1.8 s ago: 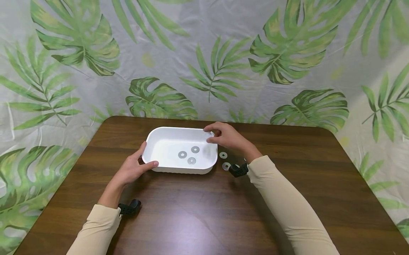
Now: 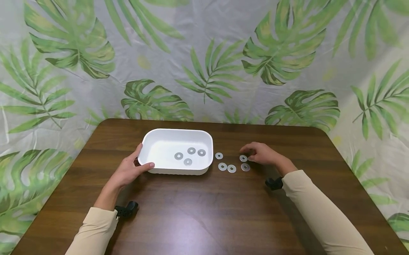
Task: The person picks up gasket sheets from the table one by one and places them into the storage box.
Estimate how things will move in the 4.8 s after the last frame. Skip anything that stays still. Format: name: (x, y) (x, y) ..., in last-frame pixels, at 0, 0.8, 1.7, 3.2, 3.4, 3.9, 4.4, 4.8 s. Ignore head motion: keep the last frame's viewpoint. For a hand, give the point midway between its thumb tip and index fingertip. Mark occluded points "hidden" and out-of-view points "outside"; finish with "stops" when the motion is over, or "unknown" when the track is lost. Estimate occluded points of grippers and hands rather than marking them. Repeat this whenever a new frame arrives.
round metal gasket: (243, 158) (244, 158) (247, 158) (235, 148) (232, 148) (222, 143) (208, 140) (190, 143)
right hand: (247, 155) (247, 157) (248, 159) (237, 150) (233, 149) (223, 145) (209, 141) (192, 145)

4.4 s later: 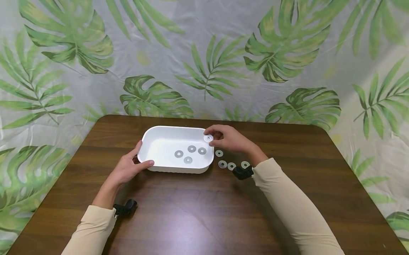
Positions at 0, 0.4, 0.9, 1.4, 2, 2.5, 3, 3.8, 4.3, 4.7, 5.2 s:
round metal gasket: (208, 138) (190, 141) (181, 149) (179, 151) (189, 165) stops
right hand: (209, 139) (192, 143) (183, 150) (181, 152) (204, 148) (236, 154) (245, 161) (247, 163) stops

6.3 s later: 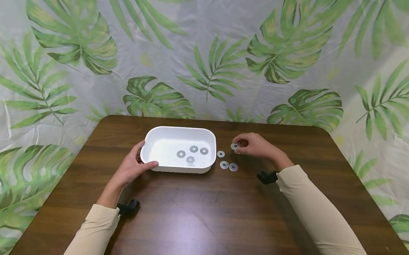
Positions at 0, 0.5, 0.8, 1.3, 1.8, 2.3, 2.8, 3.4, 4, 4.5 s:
round metal gasket: (235, 146) (221, 132) (211, 129) (193, 129) (184, 133) (184, 133) (185, 149) stops
right hand: (236, 147) (222, 134) (213, 130) (194, 130) (186, 134) (185, 134) (187, 128) (219, 136) (237, 151) (240, 158)

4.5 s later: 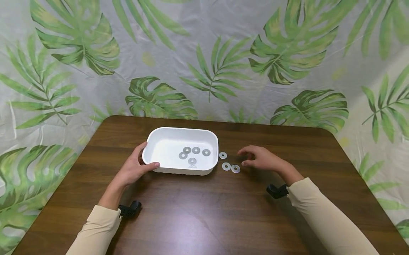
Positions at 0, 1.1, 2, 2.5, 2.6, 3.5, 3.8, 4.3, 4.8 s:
round metal gasket: (235, 169) (235, 168) (235, 167) (235, 168) (236, 168) (230, 155) (226, 147) (211, 146) (207, 146)
right hand: (242, 159) (238, 169) (236, 167) (237, 168) (237, 169) (232, 156) (228, 148) (214, 147) (210, 148)

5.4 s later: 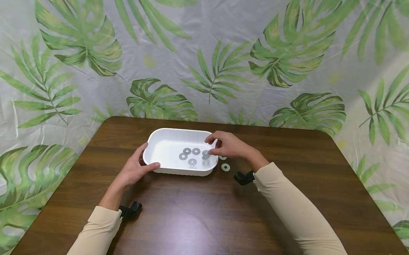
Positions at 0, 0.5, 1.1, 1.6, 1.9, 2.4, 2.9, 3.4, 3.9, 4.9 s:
round metal gasket: (223, 157) (223, 157) (223, 157) (222, 156) (223, 155) (224, 155) (224, 155) (227, 152) (234, 141) (208, 120)
right hand: (211, 148) (228, 149) (224, 154) (225, 155) (226, 155) (227, 155) (226, 156) (229, 154) (235, 142) (210, 123)

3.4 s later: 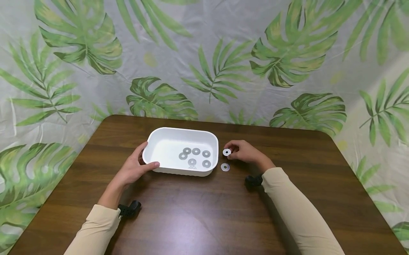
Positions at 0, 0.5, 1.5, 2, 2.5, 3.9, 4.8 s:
round metal gasket: (227, 152) (234, 141) (208, 120) (192, 130) (176, 139) (179, 155) (179, 155)
right hand: (229, 153) (235, 142) (210, 123) (194, 132) (178, 140) (204, 146) (236, 168)

